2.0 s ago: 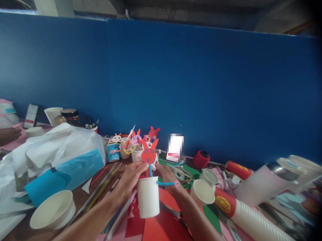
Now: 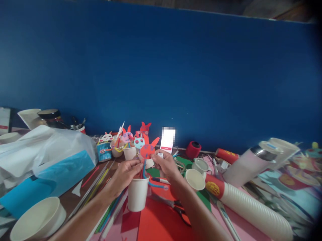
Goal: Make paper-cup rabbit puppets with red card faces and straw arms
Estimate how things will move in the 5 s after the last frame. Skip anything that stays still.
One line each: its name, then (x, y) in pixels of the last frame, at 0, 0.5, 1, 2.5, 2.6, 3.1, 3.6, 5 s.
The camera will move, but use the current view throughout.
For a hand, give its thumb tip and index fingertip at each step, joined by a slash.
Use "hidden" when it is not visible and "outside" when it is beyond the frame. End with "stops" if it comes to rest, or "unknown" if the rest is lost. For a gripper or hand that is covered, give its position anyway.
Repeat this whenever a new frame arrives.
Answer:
white paper cup with straw arms: (137, 193) (121, 172) (113, 167) (137, 207) stops
white glue stick: (160, 155) (160, 156) hidden (156, 162) stops
left hand: (145, 164)/(148, 164) (124, 148)/(124, 142) (113, 145)/(115, 140) (148, 176)/(146, 181) (149, 178)/(146, 182) (148, 175)/(145, 179) (149, 176)/(146, 180) (151, 176)/(147, 180)
right hand: (152, 154)/(155, 158) (154, 159)/(155, 161) (143, 184)/(142, 182) (149, 166)/(148, 163) stops

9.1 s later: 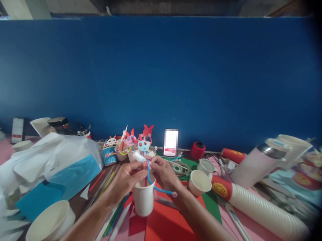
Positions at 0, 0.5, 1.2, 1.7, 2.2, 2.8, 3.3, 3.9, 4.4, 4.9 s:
white paper cup with straw arms: (144, 197) (145, 191) (144, 192) (144, 190) (144, 189) (144, 189) (144, 185) (143, 187) stops
left hand: (148, 171)/(152, 163) (145, 167)/(149, 158) (144, 167)/(148, 159) (144, 166)/(148, 157) (145, 166)/(149, 158) (145, 165)/(149, 158) (146, 163)/(150, 158) (144, 164)/(147, 163) stops

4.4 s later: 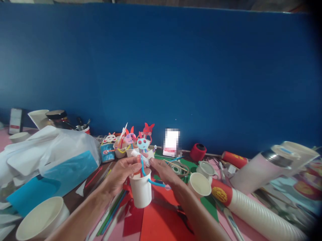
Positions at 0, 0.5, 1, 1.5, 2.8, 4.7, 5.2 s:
white paper cup with straw arms: (141, 189) (141, 189) (141, 189) (140, 189) (135, 188) hidden (116, 178)
white glue stick: (140, 157) (141, 158) (141, 158) (142, 158) (137, 156) (163, 162) (144, 203)
right hand: (150, 160)/(148, 170) (151, 160)/(149, 170) (150, 161)/(149, 168) (148, 162)/(147, 166) (149, 190)/(156, 190) (157, 166)/(155, 166) (150, 203)/(151, 196)

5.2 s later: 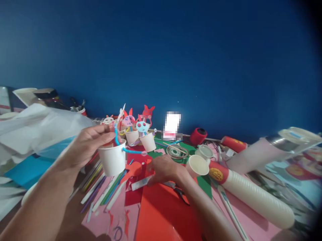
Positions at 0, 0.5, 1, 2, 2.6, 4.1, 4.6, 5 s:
white paper cup with straw arms: (113, 158) (117, 160) (121, 164) (136, 185) (136, 185) (140, 178) (137, 178) (135, 174)
red card rabbit face: (135, 168) (139, 154) (143, 140) (148, 142) (147, 142) (147, 141) (144, 141) (138, 137)
white glue stick: (142, 182) (147, 201) stops
left hand: (115, 135)/(117, 133) (123, 136)/(125, 137) (128, 140)/(130, 140) (149, 156)/(153, 155) (150, 156)/(154, 154) (148, 151)/(152, 149) (146, 147)/(148, 149) (140, 143)/(144, 147)
right hand: (148, 181)/(149, 175) (131, 180)/(134, 166) (150, 147)/(151, 153) (149, 140)/(150, 140) (148, 141)/(147, 140) (147, 145)/(144, 143) (150, 140)/(149, 141) (151, 137)/(150, 144)

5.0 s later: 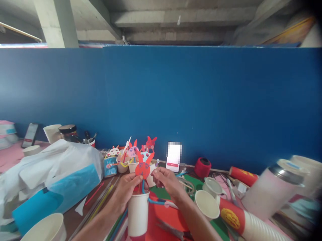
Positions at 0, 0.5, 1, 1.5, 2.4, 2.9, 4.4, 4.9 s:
white paper cup with straw arms: (138, 213) (141, 202) (146, 210) (145, 213) (149, 214) (149, 210) (155, 202) (152, 193)
red card rabbit face: (143, 169) (138, 166) (144, 171) (146, 173) (149, 176) (148, 173) (161, 168) (151, 172)
left hand: (145, 176)/(148, 180) (142, 172)/(145, 176) (148, 179)/(151, 181) (148, 180)/(151, 183) (153, 182)/(152, 188) (152, 180)/(152, 187) (143, 217)/(140, 231) unknown
right hand: (155, 169)/(154, 177) (157, 174)/(151, 185) (160, 201)/(159, 203) (151, 211)/(148, 196) (153, 210)/(148, 200) (154, 208)/(150, 194) (160, 204)/(160, 189) (159, 208)/(157, 189)

